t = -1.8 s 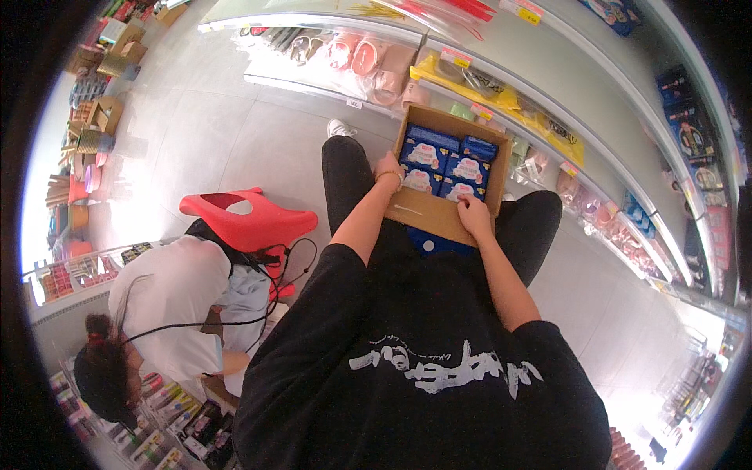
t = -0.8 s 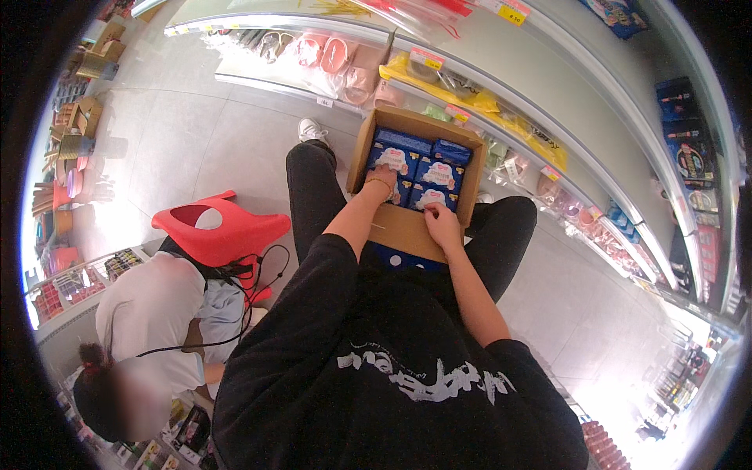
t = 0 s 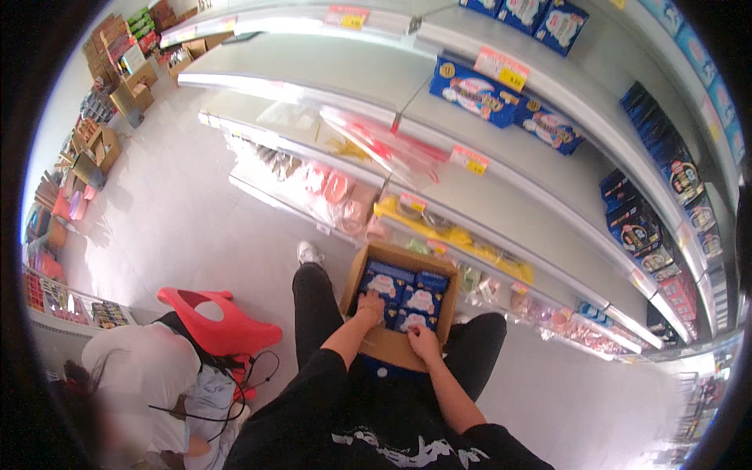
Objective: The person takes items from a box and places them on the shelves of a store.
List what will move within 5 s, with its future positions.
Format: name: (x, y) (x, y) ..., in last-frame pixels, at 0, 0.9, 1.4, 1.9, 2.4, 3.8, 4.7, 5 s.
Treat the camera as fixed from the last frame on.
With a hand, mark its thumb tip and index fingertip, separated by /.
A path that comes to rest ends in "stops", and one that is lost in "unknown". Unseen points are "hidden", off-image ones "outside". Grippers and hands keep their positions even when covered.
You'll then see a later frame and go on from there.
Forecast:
dark blue sanitary pad pack: (378, 313) (377, 312) (385, 309) (403, 307) (406, 306) (605, 57) hidden hidden
left hand: (379, 308)/(379, 303) (371, 305)/(372, 302) (379, 301)/(372, 300) (388, 295)/(394, 296) (399, 300)/(403, 296) (402, 316)/(398, 315) (390, 318)/(389, 316) (387, 322)/(387, 320)
right hand: (410, 331)/(413, 327) (411, 331)/(411, 326) (412, 327)/(414, 322) (426, 308)/(427, 296) (409, 312)/(421, 302) (608, 64)/(622, 65) unknown

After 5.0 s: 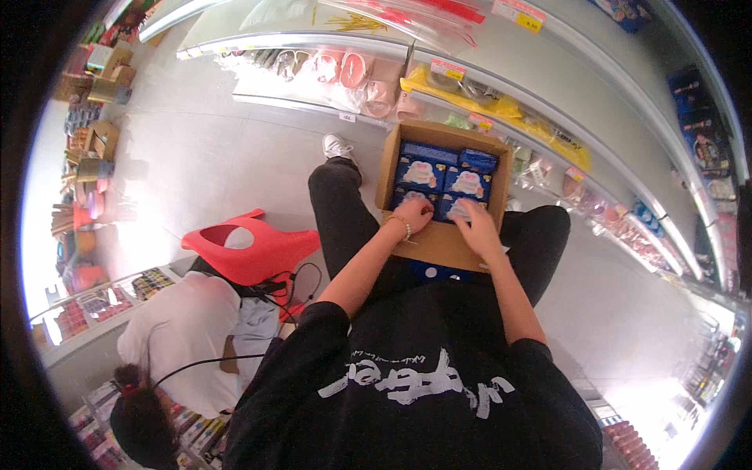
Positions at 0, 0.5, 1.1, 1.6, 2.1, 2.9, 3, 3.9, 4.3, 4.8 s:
dark blue sanitary pad pack: (421, 174) (421, 174) (421, 174) (432, 176) (471, 193) hidden hidden hidden hidden hidden
left hand: (432, 213)/(430, 210) (428, 184)/(425, 173) (434, 183)/(436, 169) (438, 196)/(429, 169) (460, 194)/(456, 182) (456, 222)/(449, 216) (457, 223)/(450, 217) (458, 224)/(452, 222) (456, 222)/(451, 219) (451, 221)/(446, 215)
right hand: (458, 214)/(462, 201) (448, 224)/(451, 222) (460, 240)/(463, 235) (459, 224)/(463, 216) (472, 200)/(491, 186) unknown

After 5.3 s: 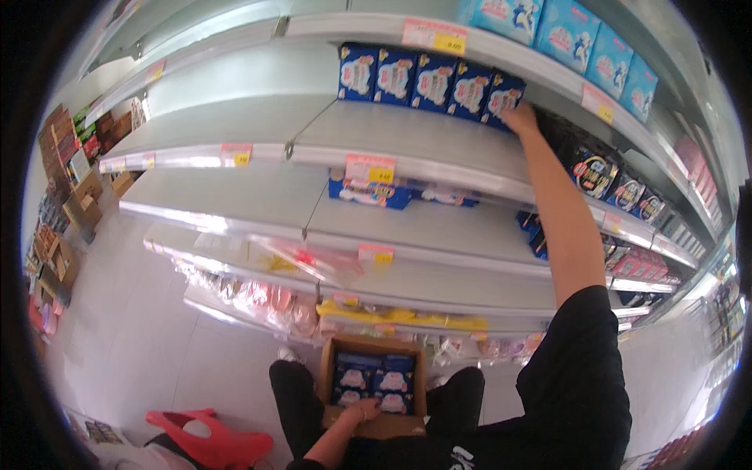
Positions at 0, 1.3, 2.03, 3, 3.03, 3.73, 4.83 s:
dark blue sanitary pad pack: (503, 100) hidden hidden (483, 103) stops
dark blue sanitary pad pack: (392, 403) (392, 403) (392, 403) (387, 366) (383, 351) (324, 105) (342, 83)
left hand: (378, 412)/(373, 409) (376, 397)/(359, 387) (386, 405)/(370, 404) (379, 399)/(374, 388) (379, 401)/(374, 390) (387, 412)/(378, 405) (390, 409)/(386, 405)
right hand: (483, 111)/(493, 101) (383, 415)/(381, 411) (386, 413)/(385, 406) (386, 371)/(400, 351) (387, 367)/(405, 339) (346, 119)/(349, 78) (339, 96)/(369, 86)

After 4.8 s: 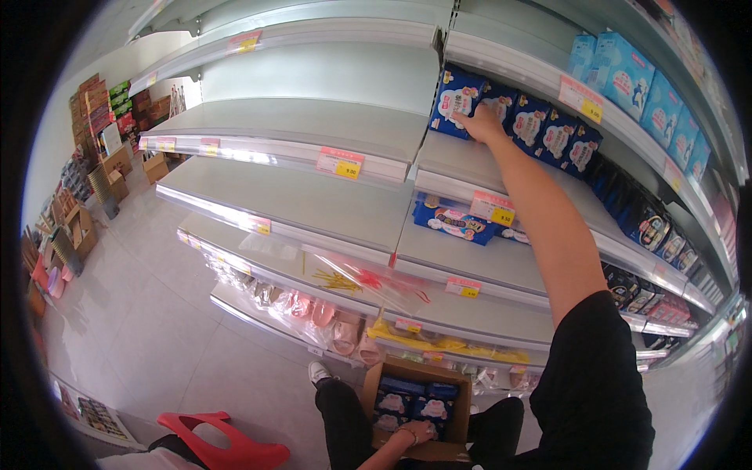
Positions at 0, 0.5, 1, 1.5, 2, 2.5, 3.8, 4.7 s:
dark blue sanitary pad pack: (434, 409) (434, 409) (434, 409) (434, 409) (435, 409) (439, 404) (501, 111) hidden
left hand: (434, 433)/(428, 428) (425, 438)/(419, 430) (423, 437)/(417, 431) (426, 416)/(401, 406) (427, 410)/(403, 409) (424, 408)/(416, 406) (417, 430)/(415, 421) (407, 436)/(404, 425)
right hand: (450, 115)/(476, 110) (474, 276)/(467, 253) (432, 436)/(429, 430) (432, 436)/(427, 433) (427, 436)/(422, 434) (444, 416)/(436, 423) (504, 113)/(520, 103) (515, 139)/(514, 124)

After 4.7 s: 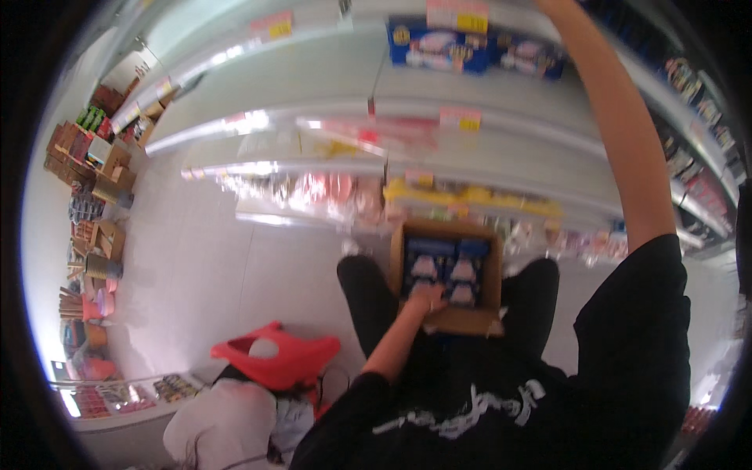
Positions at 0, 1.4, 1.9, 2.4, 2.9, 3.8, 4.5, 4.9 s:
dark blue sanitary pad pack: (424, 267) (424, 267) (424, 267) (424, 267) (422, 269) (455, 272) (487, 256) (630, 64)
left hand: (444, 303)/(440, 291) (427, 288)/(427, 277) (430, 302)/(423, 283) (428, 300)/(423, 284) (424, 284)/(424, 281) (453, 266)/(442, 261) (465, 288)/(459, 266) (454, 299)/(450, 287)
right hand: outside (465, 309)/(463, 301) (462, 307)/(462, 301) (462, 307)/(462, 301) (461, 307)/(461, 303) (472, 275)/(468, 279) (494, 263)/(506, 240) (668, 63)/(639, 55)

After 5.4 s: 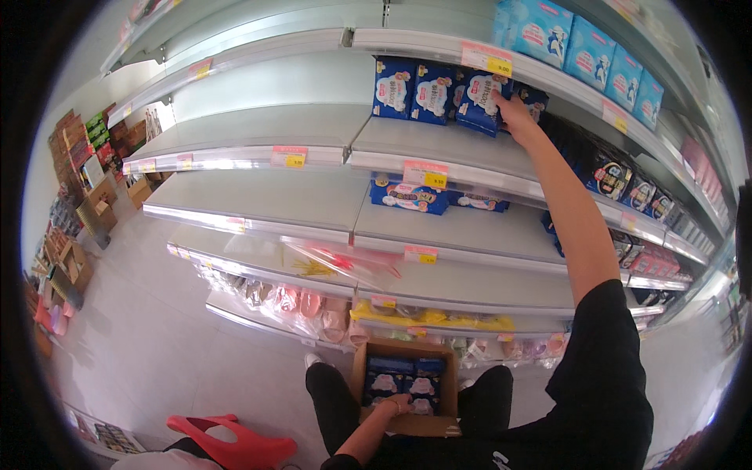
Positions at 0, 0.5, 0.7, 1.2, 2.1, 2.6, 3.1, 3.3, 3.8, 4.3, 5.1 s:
dark blue sanitary pad pack: (483, 102) (468, 102) (470, 97) hidden hidden hidden hidden hidden hidden hidden hidden
left hand: (414, 408)/(409, 401) (412, 412)/(408, 401) (410, 411)/(407, 401) (409, 412)/(403, 406) (388, 393)/(387, 386) (388, 395)/(385, 380) (388, 392)/(384, 382) (387, 390)/(383, 383) (383, 389)/(384, 382) (382, 395)/(382, 386) (391, 411)/(383, 399)
right hand: (488, 91)/(499, 93) (469, 108)/(478, 111) (477, 104)/(479, 101) (439, 364)/(437, 356) (420, 413)/(418, 407) stops

